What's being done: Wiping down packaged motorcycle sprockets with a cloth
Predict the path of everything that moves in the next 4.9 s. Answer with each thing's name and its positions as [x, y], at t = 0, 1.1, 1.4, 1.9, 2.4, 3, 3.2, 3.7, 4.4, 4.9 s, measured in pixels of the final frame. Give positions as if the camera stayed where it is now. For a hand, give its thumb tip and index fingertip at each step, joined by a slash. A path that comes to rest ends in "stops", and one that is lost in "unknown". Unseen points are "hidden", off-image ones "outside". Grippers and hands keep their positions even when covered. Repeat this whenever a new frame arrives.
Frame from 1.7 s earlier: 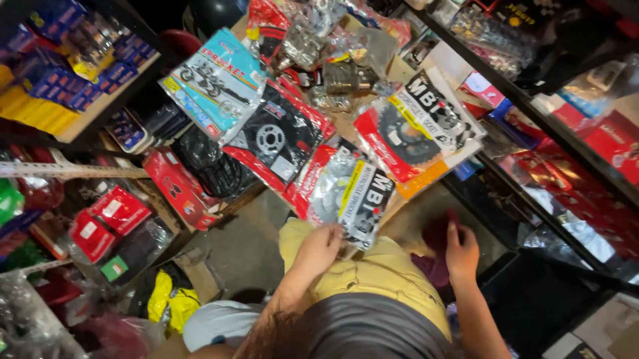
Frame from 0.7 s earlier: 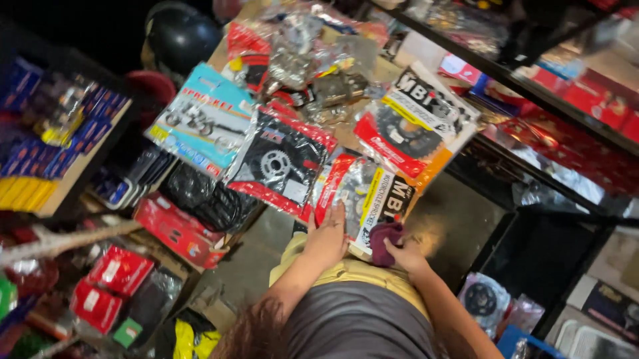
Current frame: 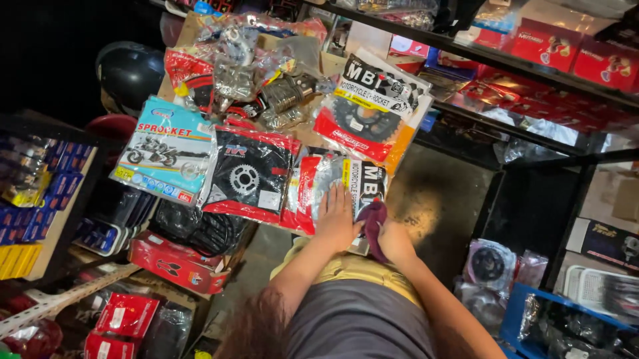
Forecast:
maroon cloth: [374, 228] [366, 189] [369, 188] [357, 186] [351, 196] [373, 198] [413, 178] [366, 191] [353, 196] [352, 193]
red and black MBI packet with silver sprocket: [341, 194] [331, 187] [329, 185] [328, 190] [325, 185] [327, 185] [327, 189] [326, 187] [326, 187] [320, 194]
left hand: [363, 223]/[346, 193] [337, 217]/[317, 183] [335, 213]/[317, 183] [345, 222]/[317, 185] [329, 223]/[315, 183] [336, 220]/[316, 182] [341, 218]/[316, 182] [341, 216]/[315, 180] [338, 216]/[314, 181] [342, 228]/[319, 193]
right hand: [381, 229]/[383, 235] [339, 217]/[348, 196] [349, 215]/[354, 194] [341, 180]/[340, 173] [378, 179]/[387, 182] [392, 179]/[400, 175] [452, 151]/[457, 150] [351, 214]/[339, 193] [360, 215]/[340, 192] [347, 216]/[341, 191]

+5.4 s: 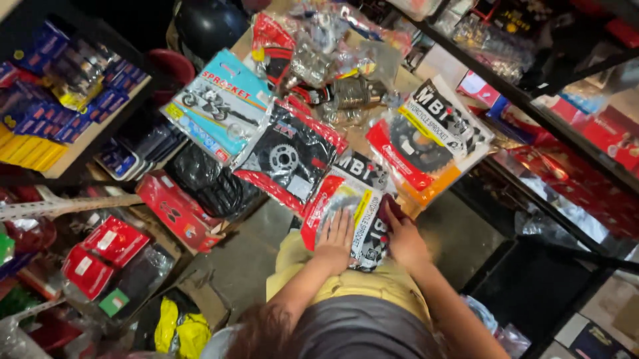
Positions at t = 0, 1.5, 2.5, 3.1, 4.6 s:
maroon cloth: [391, 211] [399, 211] [384, 212] [382, 226] [394, 247]
right hand: [389, 234]/[386, 206] [400, 228]/[393, 199] [373, 229]/[364, 197] [370, 247]/[369, 206] [394, 247]/[388, 224]

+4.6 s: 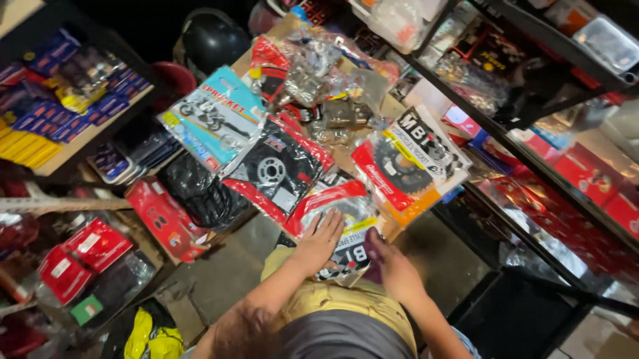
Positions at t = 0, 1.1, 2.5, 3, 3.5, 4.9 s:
maroon cloth: [374, 255] [378, 230] [379, 235] [382, 230] [374, 217] [373, 243]
red and black MBI packet with silver sprocket: [339, 227] [343, 231] [342, 239] stops
left hand: [331, 267]/[342, 219] [336, 269]/[338, 217] [336, 276]/[336, 227] [335, 277]/[336, 225] [329, 280]/[341, 231] [329, 278]/[339, 230]
right hand: [374, 255]/[371, 233] [379, 252]/[371, 223] [374, 248]/[371, 221] [369, 240]/[371, 210] [370, 232]/[375, 207] [359, 252]/[362, 226]

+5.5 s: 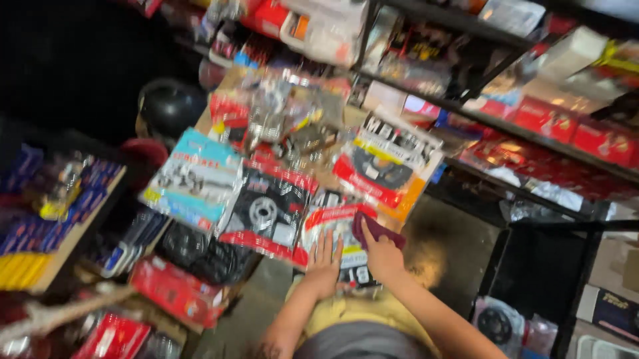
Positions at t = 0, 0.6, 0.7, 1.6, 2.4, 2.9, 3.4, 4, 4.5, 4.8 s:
maroon cloth: [375, 233] [385, 228] [390, 240] [372, 222] [389, 228] [384, 235] [388, 243] [380, 247] [381, 252] [380, 231]
left hand: [347, 286]/[337, 239] [345, 284]/[342, 232] [343, 285]/[343, 232] [348, 269]/[327, 235] [344, 273]/[330, 235] [342, 275]/[329, 236] [336, 279]/[330, 235] [359, 274]/[329, 234] [354, 277]/[330, 233] [352, 276]/[326, 234]
right hand: [367, 249]/[364, 222] [382, 248]/[380, 219] [385, 258]/[383, 232] [365, 230]/[351, 207] [395, 246]/[378, 225] [387, 262]/[375, 233] [388, 265]/[377, 243] [382, 266]/[370, 241] [381, 271]/[372, 245] [379, 246]/[370, 225]

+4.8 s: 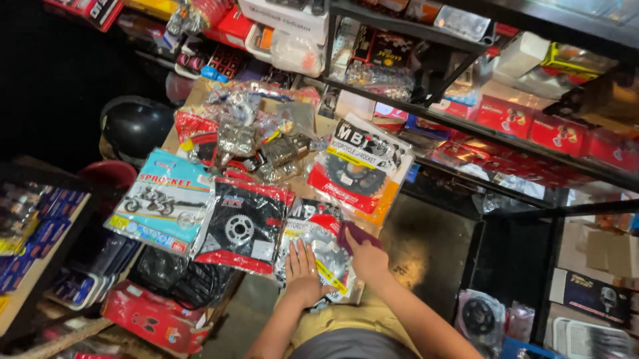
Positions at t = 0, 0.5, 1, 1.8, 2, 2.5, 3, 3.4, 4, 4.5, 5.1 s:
maroon cloth: [356, 238] [347, 245] [347, 247] [352, 244] [359, 257] [369, 267] [349, 247] [367, 271] [361, 266] [353, 247] [352, 255]
right hand: [357, 253]/[347, 233] [343, 262]/[330, 236] [342, 264]/[330, 238] [352, 262]/[338, 238] [361, 279]/[349, 258] [366, 297]/[362, 264] [351, 273]/[335, 243] [370, 289]/[357, 268] [365, 283]/[351, 264] [355, 262]/[344, 244] [357, 268]/[343, 251]

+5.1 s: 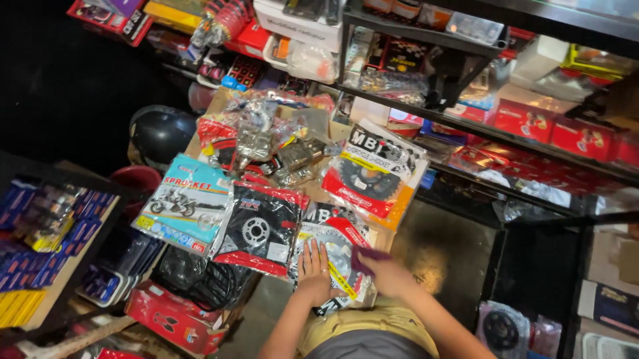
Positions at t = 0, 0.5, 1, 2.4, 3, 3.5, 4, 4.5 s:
maroon cloth: [367, 260] [364, 261] [367, 267] [360, 248] [379, 259] [408, 253] [401, 279] [357, 252]
left hand: [345, 292]/[318, 247] [343, 294]/[318, 247] [342, 291]/[317, 246] [343, 285]/[321, 242] [340, 279]/[319, 234] [333, 285]/[333, 242] [357, 244]/[345, 241] [337, 225]/[335, 225]
right hand: [373, 273]/[359, 256] [362, 277]/[351, 257] [345, 288]/[332, 261] [352, 259]/[331, 241] [388, 280]/[374, 255] [420, 258]/[418, 243] [411, 285]/[409, 270] [355, 273]/[348, 251]

